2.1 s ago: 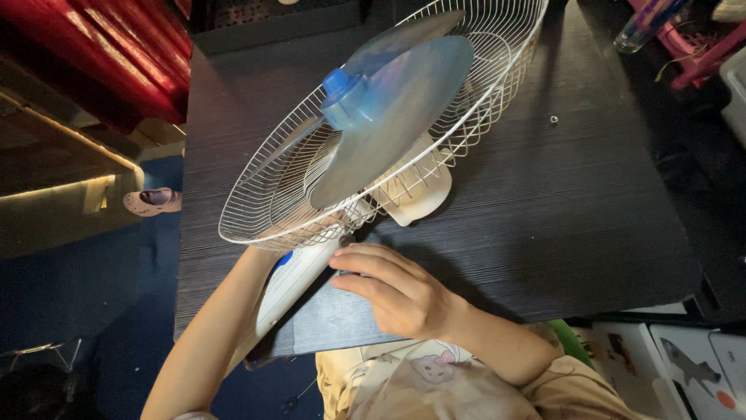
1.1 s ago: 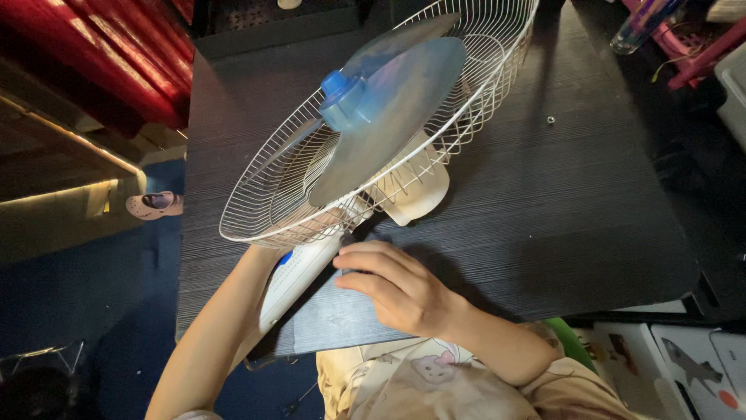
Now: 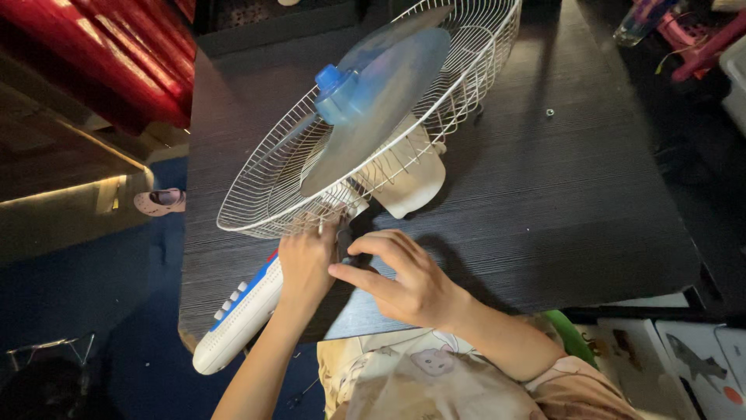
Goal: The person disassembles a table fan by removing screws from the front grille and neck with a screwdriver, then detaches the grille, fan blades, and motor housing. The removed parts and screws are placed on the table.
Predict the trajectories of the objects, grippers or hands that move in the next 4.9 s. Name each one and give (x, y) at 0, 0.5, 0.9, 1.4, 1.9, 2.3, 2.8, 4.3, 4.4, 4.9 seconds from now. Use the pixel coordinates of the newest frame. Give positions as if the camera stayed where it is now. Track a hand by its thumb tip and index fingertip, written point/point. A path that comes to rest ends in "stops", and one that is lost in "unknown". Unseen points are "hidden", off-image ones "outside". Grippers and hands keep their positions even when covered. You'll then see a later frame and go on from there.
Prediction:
black-handled screwdriver: (346, 245) (347, 229) (346, 241) (349, 241) (362, 255) (367, 252) (400, 255) (413, 246) stops
left hand: (334, 237)/(334, 211) (343, 232)/(334, 210) (339, 241)/(333, 211) (347, 219)/(337, 207) (348, 213)/(331, 205) (342, 225)/(334, 207) (349, 210)/(334, 213) (346, 208)/(335, 201) (345, 215)/(336, 208) (344, 220)/(339, 209)
right hand: (369, 275)/(335, 265) (368, 267)/(351, 252) (369, 274)/(346, 259) (380, 272)/(356, 266) (365, 273)/(369, 265) (378, 269)/(384, 265) (416, 265)/(428, 255) (427, 250)/(440, 241) stops

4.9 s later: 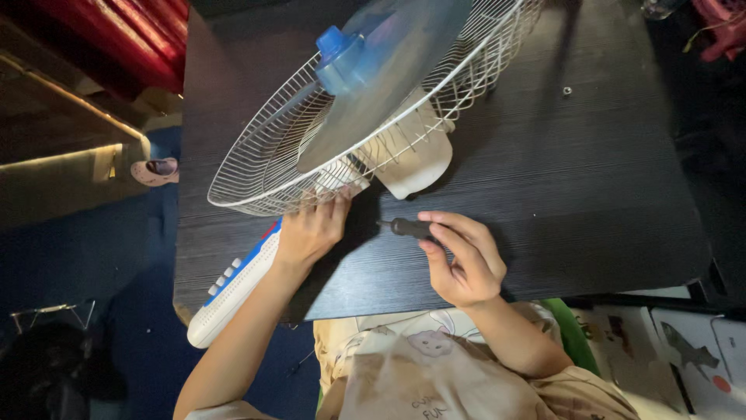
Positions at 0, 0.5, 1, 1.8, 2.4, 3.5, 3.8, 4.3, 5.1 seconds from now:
black-handled screwdriver: (411, 229) (415, 233) (415, 234) (417, 227) (374, 223) (388, 193) (385, 198) (383, 199) (379, 204)
silver bolt: hidden hidden hidden (338, 226) (345, 249) (353, 246) stops
left hand: (343, 198)/(338, 186) (351, 214)/(346, 195) (355, 196)/(336, 195) (352, 214)/(332, 215) (351, 245)/(357, 238) (361, 242)/(370, 238) stops
right hand: (424, 234)/(436, 223) (428, 233)/(443, 226) (428, 237)/(442, 229) (438, 230)/(448, 216) (387, 231)/(400, 226) (420, 194)/(433, 181) (401, 201)/(413, 182) (393, 203)/(406, 188) (382, 209)/(396, 197)

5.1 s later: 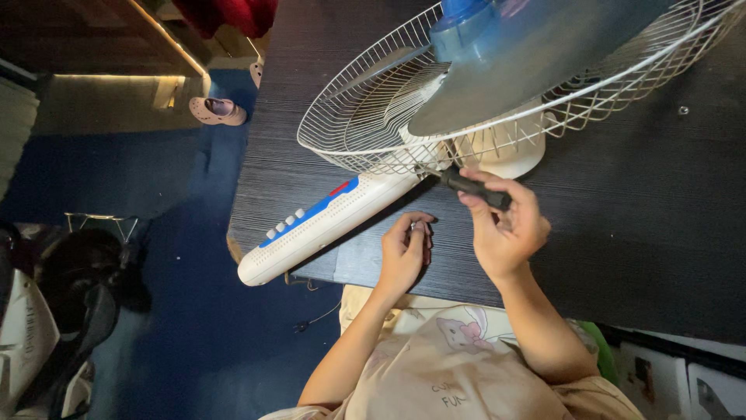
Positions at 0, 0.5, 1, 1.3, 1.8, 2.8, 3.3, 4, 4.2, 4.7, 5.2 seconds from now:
black-handled screwdriver: (466, 187) (464, 194) (481, 180) (474, 177) (491, 196) (523, 225) (547, 261) (514, 268) (510, 271) (512, 266) (521, 266)
silver bolt: (414, 225) (412, 226) (411, 228) (411, 225) (415, 228) (442, 232) (479, 244) (557, 256) (556, 258) (544, 250) (571, 247)
left hand: (423, 224)/(432, 221) (423, 225)/(433, 222) (414, 226)/(427, 214) (411, 229)/(413, 215) (403, 230)/(399, 220) (424, 226)/(429, 217) (447, 238)/(457, 232) (470, 251)/(484, 240) (469, 254)/(480, 242) (463, 251)/(476, 248) (475, 258)/(483, 255)
right hand: (468, 192)/(488, 183) (464, 202)/(488, 194) (510, 180)/(518, 175) (515, 175)/(510, 172) (551, 192)/(539, 187) (574, 218)/(573, 207) (523, 245)/(537, 233) (490, 259)/(494, 248) stops

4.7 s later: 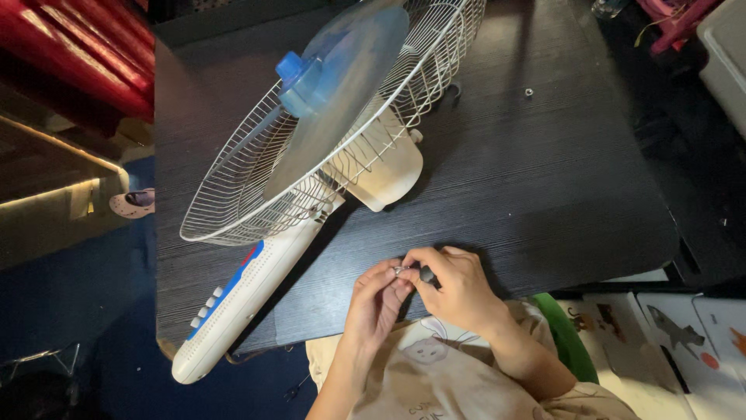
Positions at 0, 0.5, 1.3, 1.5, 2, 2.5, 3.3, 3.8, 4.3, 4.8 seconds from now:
fan head with wire grille and blue blades: (345, 114) (345, 114) (345, 114) (345, 114) (345, 114) (345, 114) (316, 107) (303, 115) (312, 131) (313, 129)
white fan neck column with buttons: (246, 291) (246, 291) (246, 291) (246, 291) (246, 291) (246, 291) (253, 308) (278, 309) (281, 322) (286, 316)
black-handled screwdriver: (427, 274) (437, 271) (568, 97) (568, 96) (562, 96) (470, 162) hidden hidden hidden (396, 252)
silver bolt: (399, 270) (411, 267) (548, 106) (551, 99) (548, 99) (533, 127) stops
metal torsion spring: hidden hidden hidden hidden hidden hidden (259, 244) (259, 244) (259, 244) (323, 214)
left hand: (390, 271)/(401, 265) (401, 274)/(408, 269) (369, 262)/(360, 257) (366, 260)/(358, 257) (364, 258)/(357, 254) (320, 236)/(298, 230) (300, 280)/(266, 249) (318, 292)/(284, 259) (310, 312)/(231, 239) (319, 308)/(248, 233)
right hand: (407, 273)/(409, 263) (408, 275)/(412, 264) (546, 100)/(555, 96) (545, 102)/(557, 93) (545, 106)/(560, 88) (445, 160)/(461, 125) (356, 189)/(355, 124) (356, 183)/(355, 128) (377, 185)/(357, 156) (343, 211)/(343, 218)

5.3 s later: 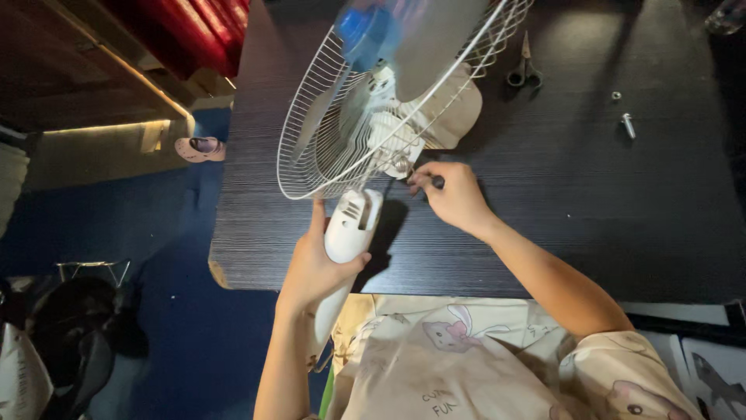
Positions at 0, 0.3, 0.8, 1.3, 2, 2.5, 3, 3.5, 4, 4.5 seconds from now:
fan head with wire grille and blue blades: (399, 87) (397, 86) (396, 81) (395, 80) (382, 69) (381, 81) (383, 82) (383, 82) (383, 82) (392, 83)
white fan neck column with buttons: (337, 268) (344, 266) (361, 268) (376, 269) (411, 257) (424, 257) (421, 253) (438, 253) (470, 254) (473, 254)
black-handled screwdriver: (436, 183) (532, 188) (666, 195) (608, 181) (521, 160) (523, 176) (527, 196) (576, 202) (563, 215) (546, 212)
metal torsion spring: (403, 170) (529, 110) (613, 110) (605, 107) stops
left hand: (364, 259)/(313, 187) (370, 254)/(317, 189) (383, 250)/(317, 187) (396, 246)/(317, 189) (436, 230)/(338, 179) (462, 242)/(429, 193) (460, 235)/(439, 190) (454, 216)/(453, 191) (477, 215)/(475, 191) (486, 223)/(480, 189)
right hand: (415, 176)/(411, 178) (546, 134)/(542, 126) (616, 126)/(624, 134) (565, 123)/(587, 134) (439, 121)/(460, 66) (450, 123)/(466, 92) (488, 183)/(479, 167) (559, 165)/(541, 172) (742, 268)/(649, 257) (662, 257)/(590, 263)

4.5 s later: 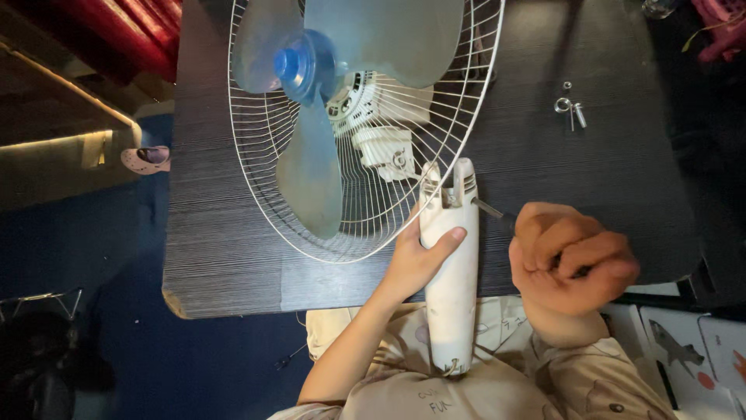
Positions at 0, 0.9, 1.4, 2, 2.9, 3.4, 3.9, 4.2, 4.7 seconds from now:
fan head with wire grille and blue blades: (353, 96) (356, 92) (356, 103) (342, 73) (353, 99) (347, 88) stops
white fan neck column with buttons: (450, 271) (428, 273) (430, 276) (426, 281) (425, 282) stops
black-handled screwdriver: (519, 225) (494, 221) (481, 219) (485, 227) (492, 228) (481, 235) (473, 229) (471, 229) (477, 222)
left hand: (460, 233)/(451, 197) (437, 228)/(435, 202) (437, 230)/(405, 183) (347, 193)/(378, 157) (459, 210)/(467, 193) (449, 221)/(462, 203) (448, 232)/(470, 204) (451, 232)/(465, 206) (450, 229)/(465, 197)
right hand: (634, 268)/(565, 273) (489, 250)/(482, 250) (475, 243)/(499, 207) (473, 244)/(497, 213) (492, 226)/(481, 212) (447, 262)/(478, 220) (476, 225)/(475, 223) (451, 252)/(471, 227) (465, 229)/(466, 222)

